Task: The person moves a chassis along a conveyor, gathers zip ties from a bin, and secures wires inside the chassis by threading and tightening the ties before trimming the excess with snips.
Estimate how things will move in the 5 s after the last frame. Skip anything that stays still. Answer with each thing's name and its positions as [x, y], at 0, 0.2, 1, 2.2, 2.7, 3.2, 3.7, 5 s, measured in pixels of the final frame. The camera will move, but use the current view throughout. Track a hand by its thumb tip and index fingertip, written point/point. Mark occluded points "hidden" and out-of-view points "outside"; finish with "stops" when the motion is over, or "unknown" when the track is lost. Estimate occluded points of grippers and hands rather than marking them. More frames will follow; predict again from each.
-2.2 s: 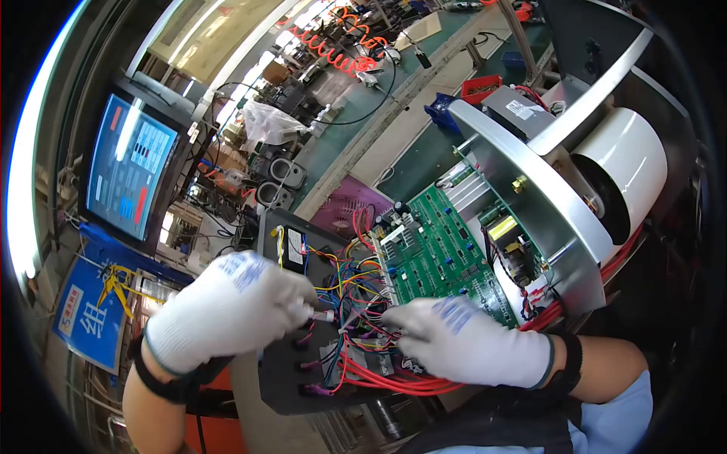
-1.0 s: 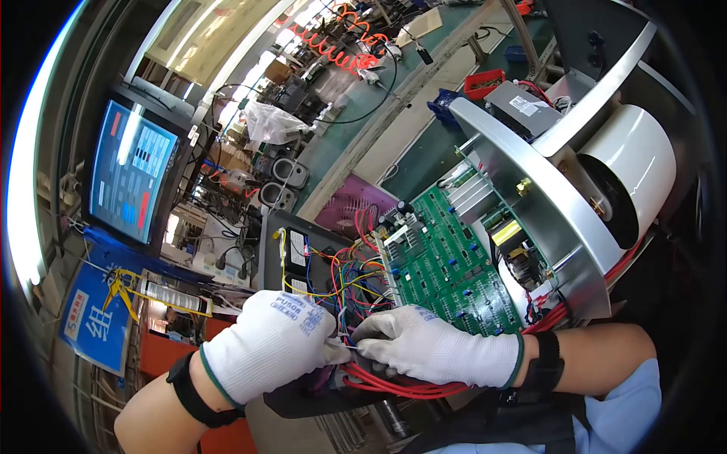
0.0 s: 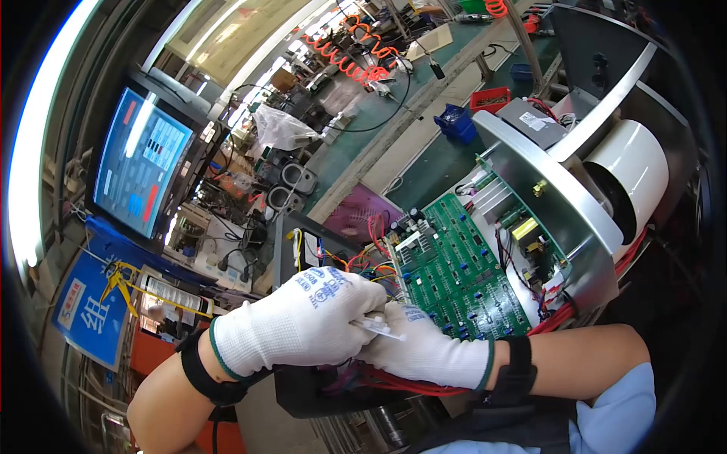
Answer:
bunch of white zip ties: [375, 327] [359, 296] [351, 300] [274, 435] [288, 434] hidden hidden [336, 311]
white zip tie: [375, 321] [372, 327] [373, 303] [382, 322] stops
yellow wire with terminal: [309, 282] [309, 282] [309, 282] [309, 282] [309, 282] hidden hidden [325, 193]
left hand: [371, 328]/[371, 314] [350, 302]/[347, 292] [360, 326]/[361, 315] [291, 409]/[277, 372] [269, 410]/[260, 376] [261, 373]/[252, 353] [328, 365]/[353, 359] [326, 319]/[331, 315]
right hand: [342, 344]/[369, 326] [354, 350]/[364, 343] [364, 310]/[375, 327] unknown

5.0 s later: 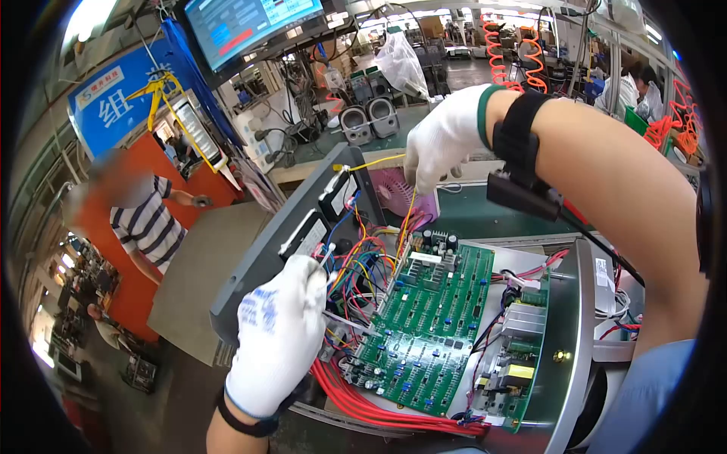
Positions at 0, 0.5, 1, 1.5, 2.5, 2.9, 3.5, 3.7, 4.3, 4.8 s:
bunch of white zip ties: [319, 278] [338, 304] [296, 265] [322, 262] [275, 384] [328, 414] [370, 420] [371, 419] [379, 346] [383, 325]
white zip tie: hidden hidden hidden hidden hidden hidden [385, 384] [387, 384] [364, 298] [351, 284]
yellow wire with terminal: [398, 159] [383, 171] [362, 190] stops
left hand: [305, 279]/[312, 277] [338, 299]/[347, 287] [294, 280]/[301, 270] [316, 278]/[321, 286] [290, 346]/[301, 338] [342, 385]/[350, 373] [368, 401]/[379, 382] [367, 398]/[377, 383] [370, 308]/[377, 304] [364, 287]/[372, 289]
right hand: [426, 199]/[435, 185] [339, 251]/[338, 259] [351, 289]/[332, 254] [382, 243]/[373, 239] [364, 270]/[364, 255] [370, 292]/[370, 283] [366, 268]/[368, 258] [364, 272]/[362, 266] [365, 272]/[365, 262] [375, 271]/[353, 268]

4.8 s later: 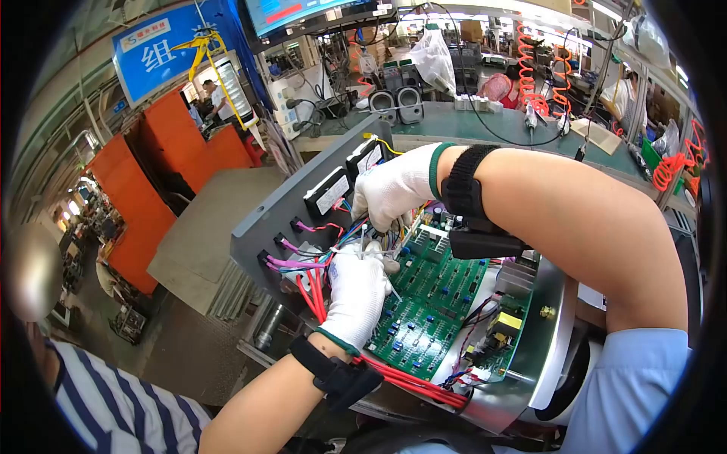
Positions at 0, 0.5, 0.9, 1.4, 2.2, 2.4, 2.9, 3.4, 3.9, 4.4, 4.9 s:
bunch of white zip ties: [386, 281] [385, 272] [383, 253] [326, 202] [345, 184] [353, 191] [351, 192] [352, 175] [346, 183] [365, 214] [368, 212]
white zip tie: [363, 238] [369, 231] [368, 231] [374, 206] hidden hidden hidden hidden [364, 196] [358, 185] [351, 182]
left hand: [375, 242]/[381, 247] [376, 242]/[385, 247] [378, 252]/[380, 252] [366, 221]/[360, 226] [377, 213]/[375, 222] [376, 214]/[373, 223] [373, 214]/[371, 227] [373, 201]/[361, 209] [356, 210]/[348, 221] [356, 239]/[353, 227] [374, 211]/[353, 220]
right hand: [387, 228]/[366, 225] [369, 229]/[364, 222] [374, 213]/[360, 220] [372, 214]/[363, 212] [381, 204]/[373, 209] [380, 198]/[369, 205] [376, 203]/[366, 208] [372, 197]/[377, 197] [365, 168]/[369, 168] [406, 216]/[387, 197] [376, 203]/[371, 201]

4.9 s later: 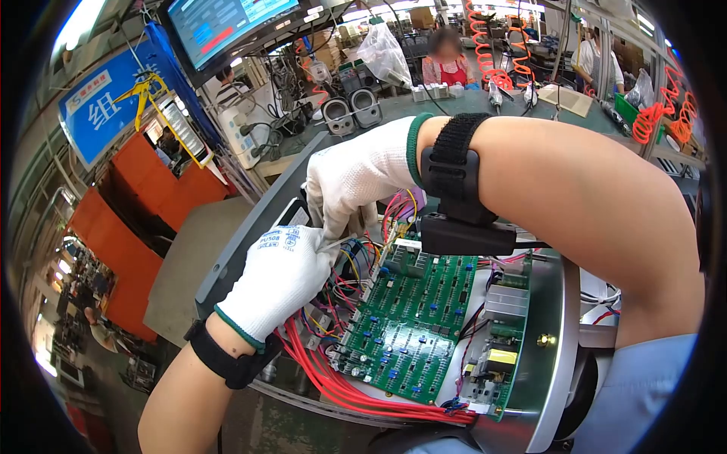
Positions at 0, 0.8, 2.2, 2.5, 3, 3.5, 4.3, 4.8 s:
gray metal chassis with circuit boards: [503, 321] [503, 321] [483, 390] [520, 379] [510, 389] [407, 396] [474, 409] [486, 441]
left hand: [335, 244]/[317, 255] [215, 232]/[220, 201] [201, 275]/[193, 231] [198, 259]/[194, 225] [209, 218]/[214, 196] [225, 211]/[230, 192] unknown
right hand: [333, 237]/[330, 233] [298, 185]/[325, 154] unknown

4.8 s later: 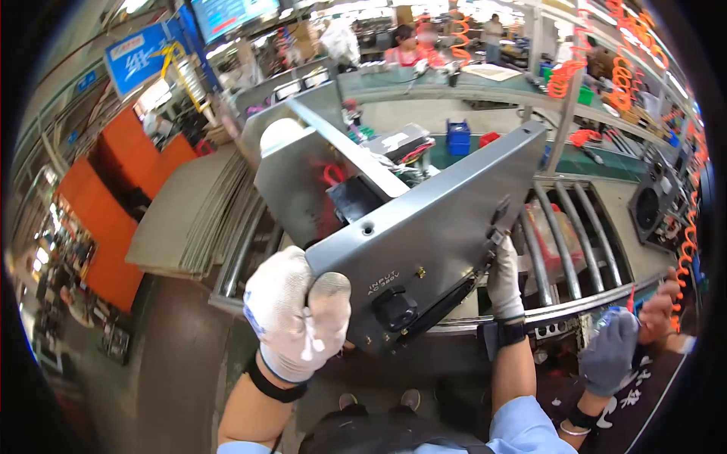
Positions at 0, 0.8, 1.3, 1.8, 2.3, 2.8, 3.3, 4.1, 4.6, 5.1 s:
gray metal chassis with circuit boards: [375, 204] [291, 186] [278, 189] [278, 171] [278, 173] [300, 175] [303, 189] [310, 162] stops
bunch of white zip ties: [311, 340] [139, 243] [115, 222] hidden hidden hidden hidden hidden [358, 154] [332, 81]
yellow wire with terminal: [320, 77] [320, 77] [320, 77] [320, 77] [320, 77] [320, 77] [320, 77] [320, 77] [320, 77] [370, 85]
left hand: [339, 267]/[328, 279] [122, 255]/[136, 260] [127, 202]/[136, 213] [166, 273]/[146, 259] [157, 269]/[125, 258] [122, 293]/[112, 290] [231, 213]/[230, 209] [375, 187]/[389, 188] [347, 162]/[349, 161] [316, 86]/[314, 90]
right hand: [504, 239]/[489, 229] [353, 334]/[357, 302] [381, 257]/[381, 248] [378, 98]/[384, 86] [381, 100]/[382, 98] [422, 108]/[419, 100] [428, 117]/[431, 105] [431, 146]/[426, 142] [416, 122]/[405, 102] [396, 75]/[397, 75]

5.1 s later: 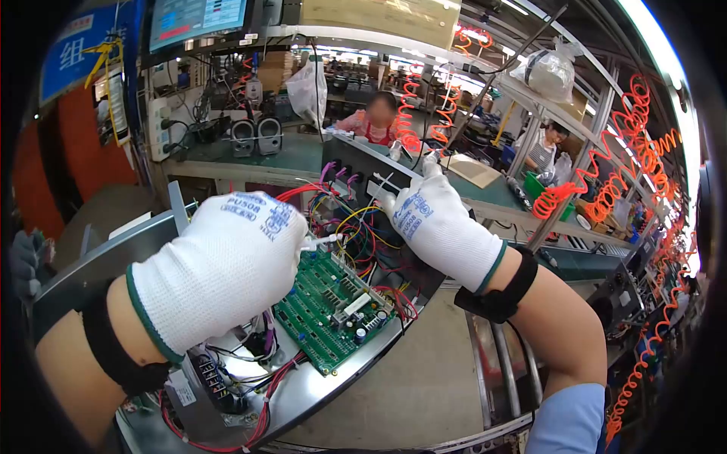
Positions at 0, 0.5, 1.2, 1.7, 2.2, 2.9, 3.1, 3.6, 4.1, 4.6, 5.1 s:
bunch of white zip ties: [320, 241] [336, 210] [353, 206] [366, 183] [364, 179] [367, 199] [364, 194] [378, 201] [410, 266] [354, 216] [369, 198]
yellow wire with terminal: [363, 211] [410, 293] [393, 216] [393, 216] [393, 216] [393, 216] [393, 216] [393, 216] [393, 216] [389, 209] [390, 247]
left hand: [285, 246]/[278, 248] [308, 217]/[303, 216] [335, 215]/[322, 215] [338, 196]/[329, 196] [335, 187]/[320, 190] [338, 203]/[331, 200] [334, 196]/[325, 196] [352, 212]/[343, 208] [399, 281]/[391, 278] [336, 240]/[336, 242] [361, 213]/[358, 222]
right hand: [414, 215]/[412, 210] [433, 262]/[427, 244] [417, 302]/[421, 277] [411, 305]/[408, 280] [423, 274]/[408, 279] [431, 257]/[416, 251] [429, 262]/[424, 272] [439, 251]/[415, 256] [462, 296]/[443, 272] [415, 207]/[415, 210] [421, 258]/[415, 247]

